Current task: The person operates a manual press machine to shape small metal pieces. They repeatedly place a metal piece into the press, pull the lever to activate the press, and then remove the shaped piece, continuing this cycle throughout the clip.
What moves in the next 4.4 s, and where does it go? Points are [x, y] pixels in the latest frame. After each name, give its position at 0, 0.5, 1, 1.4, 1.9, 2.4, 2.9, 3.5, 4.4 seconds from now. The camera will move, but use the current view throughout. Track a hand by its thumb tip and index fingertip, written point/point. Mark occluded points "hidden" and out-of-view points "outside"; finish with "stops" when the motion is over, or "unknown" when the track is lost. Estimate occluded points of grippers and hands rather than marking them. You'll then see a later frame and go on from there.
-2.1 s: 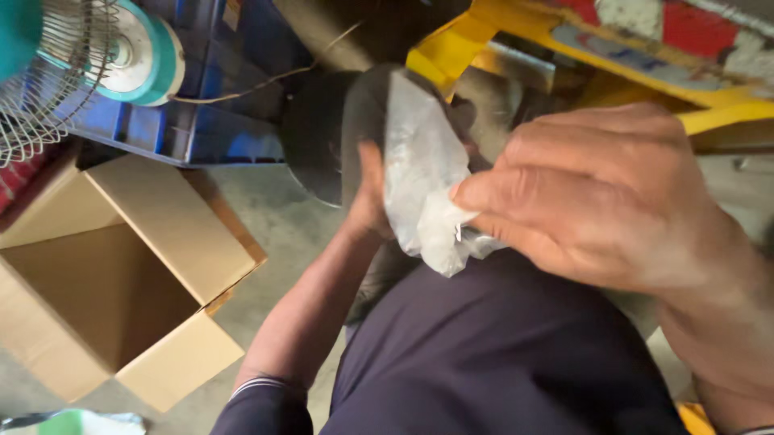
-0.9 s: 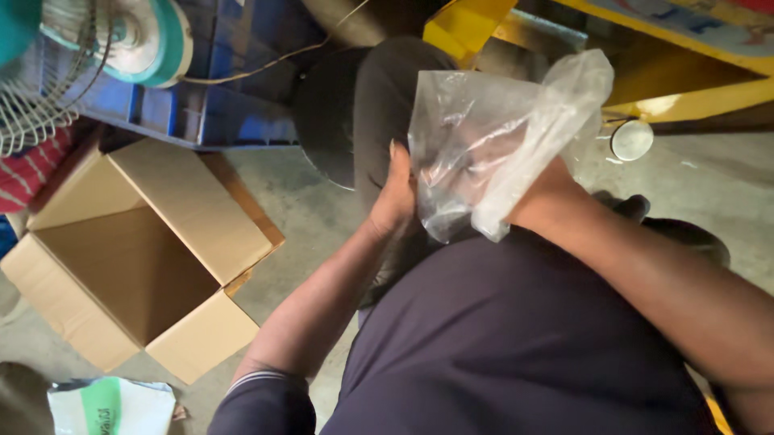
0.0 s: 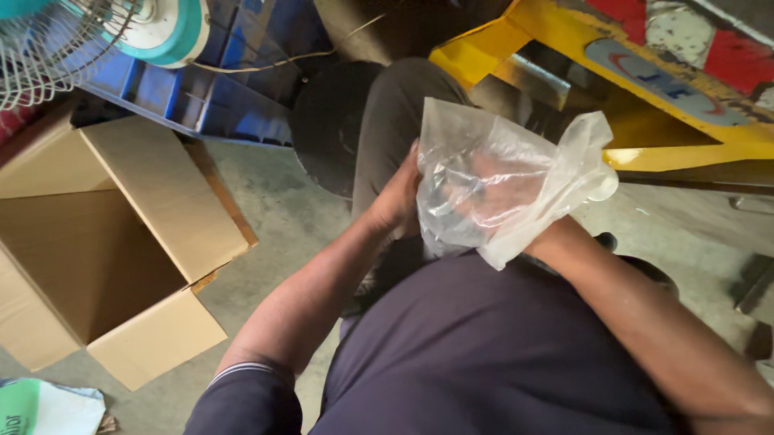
clear plastic bag of metal strips: [505, 181] [488, 197] [403, 186] [412, 175] [411, 173] [451, 164] [433, 171] [426, 171] [419, 180]
handful of small metal strips: hidden hidden hidden hidden [489, 146] [502, 167] [486, 187] [478, 194] outside
left hand: [418, 142]/[465, 147] [440, 157]/[466, 155] [378, 144]/[420, 146] [377, 138]/[421, 139] [373, 139]/[418, 140] [397, 131]/[448, 132] [384, 128]/[437, 133] [380, 132]/[427, 134] [373, 136]/[419, 139]
right hand: [458, 178]/[463, 170] [440, 202]/[445, 186] [432, 191]/[440, 166] [441, 169]/[445, 144] [501, 135]/[489, 130] [489, 159]/[485, 163] [484, 165]/[466, 144] [491, 135]/[461, 153] outside

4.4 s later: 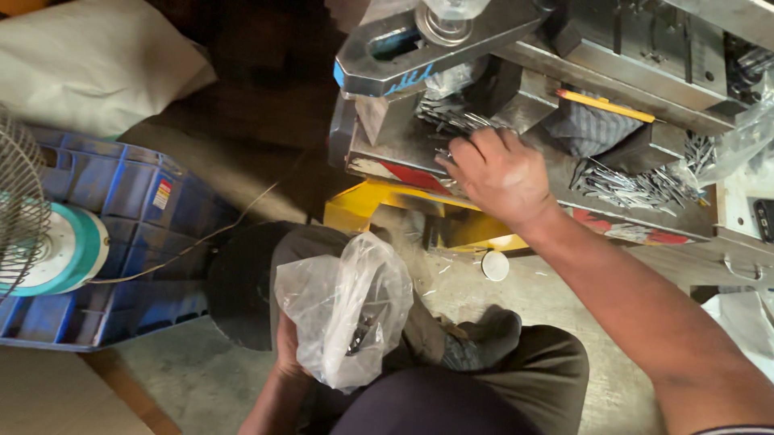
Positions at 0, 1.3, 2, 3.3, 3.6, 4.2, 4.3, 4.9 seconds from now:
clear plastic bag of metal strips: [343, 312] [336, 311] [382, 245] outside stops
left hand: [286, 293]/[329, 281] [276, 298]/[328, 280] [350, 251]/[365, 235] unknown
right hand: [444, 165]/[460, 156] [485, 207]/[501, 186] [465, 350]/[472, 329] unknown

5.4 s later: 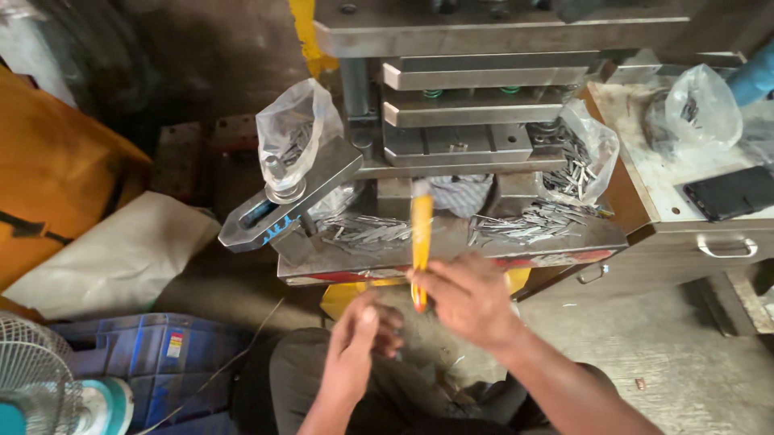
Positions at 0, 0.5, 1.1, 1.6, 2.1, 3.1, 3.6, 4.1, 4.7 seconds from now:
yellow utility knife: [421, 242] [462, 227] [445, 150] [449, 164] [443, 142] [364, 265] [367, 263] [387, 211] [417, 141]
left hand: [372, 315]/[380, 298] [441, 262]/[450, 260] [430, 159]/[423, 158] [436, 176]/[416, 186] [440, 149]/[429, 148] [344, 288]/[345, 283] [349, 290]/[348, 284] [369, 241]/[366, 234] [411, 144]/[407, 145]
right hand: [429, 283]/[416, 270] [454, 309]/[454, 265] [489, 372]/[483, 352] [487, 377]/[480, 363] [486, 381]/[478, 368] [464, 177]/[484, 123] [633, 193]/[647, 181] [586, 184]/[614, 167] [571, 185]/[599, 169]

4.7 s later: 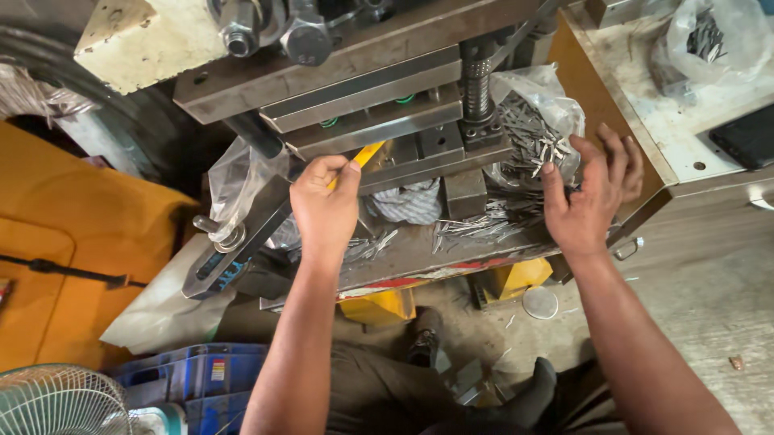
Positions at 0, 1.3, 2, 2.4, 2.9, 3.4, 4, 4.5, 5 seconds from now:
yellow utility knife: [360, 158] [358, 341] [363, 362] [363, 362] [364, 361] [366, 363] [368, 365] stops
left hand: [354, 164]/[351, 164] [340, 366]/[341, 360] [349, 378]/[348, 374] [349, 380]/[348, 376] [350, 378]/[349, 374] [351, 382]/[351, 376] [354, 384]/[353, 375] [358, 387]/[357, 378] [361, 389]/[359, 380]
right hand: [545, 165]/[574, 142] [413, 211]/[416, 152] [391, 192]/[406, 119] [396, 193]/[413, 126] [449, 158]/[442, 150] [450, 168]/[455, 142] [421, 178]/[453, 119] [419, 150]/[440, 100] [418, 139]/[445, 96]

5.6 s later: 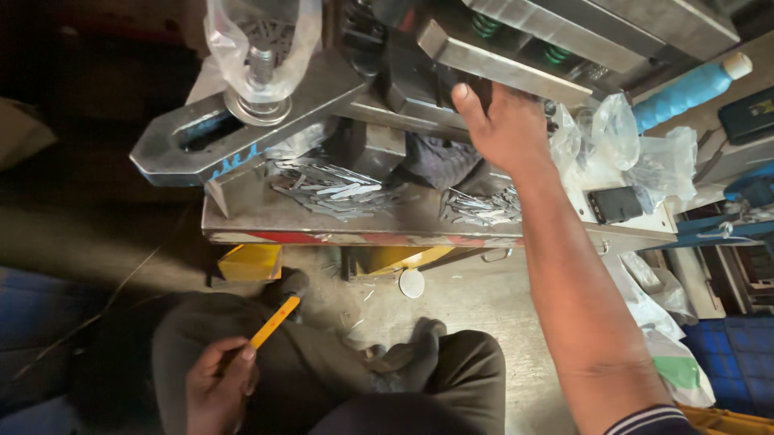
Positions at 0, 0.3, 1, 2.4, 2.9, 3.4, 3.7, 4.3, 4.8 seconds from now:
small flat metal strip: hidden hidden hidden hidden [484, 195] [498, 159] [503, 104] hidden hidden
right hand: [460, 93]/[492, 56] [455, 104]/[483, 97] [405, 254]/[432, 215] [441, 238]/[452, 234] [496, 212]/[495, 190] [506, 173]/[510, 162] [494, 148]/[505, 120] [460, 100]/[488, 56] [468, 107]/[495, 65]

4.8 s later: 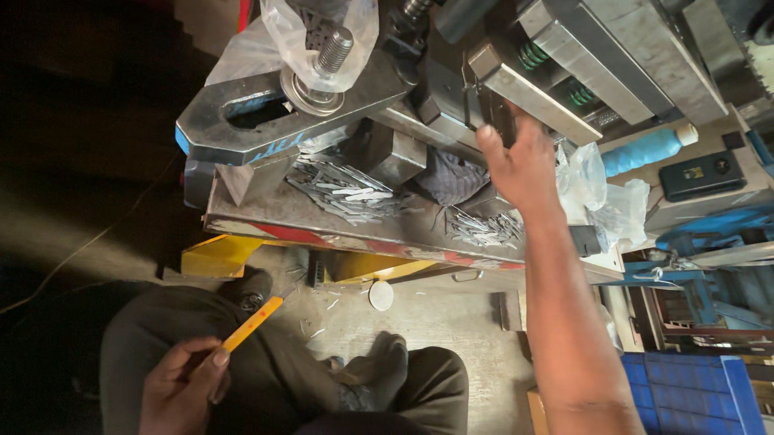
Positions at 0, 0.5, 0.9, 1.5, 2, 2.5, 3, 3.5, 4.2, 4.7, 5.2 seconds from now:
yellow utility knife: [252, 325] [248, 325] [249, 324] [249, 319] [396, 139] [418, 81] [423, 107] [416, 92] [392, 124] outside outside
left hand: [221, 357]/[223, 346] [219, 358]/[219, 348] [218, 358]/[218, 345] [220, 349]/[220, 337] [360, 168]/[354, 162] [399, 83]/[396, 77] [400, 123]/[393, 123] [397, 93]/[394, 89] [362, 161]/[357, 152] outside outside
right hand: [480, 132]/[508, 97] [472, 140]/[511, 100] [477, 128]/[520, 89] [478, 150]/[520, 107] [420, 138]/[460, 64] [415, 141]/[446, 91] [416, 135]/[450, 71] [415, 136]/[453, 74] [416, 137]/[441, 87] [437, 132]/[443, 109] [394, 31]/outside

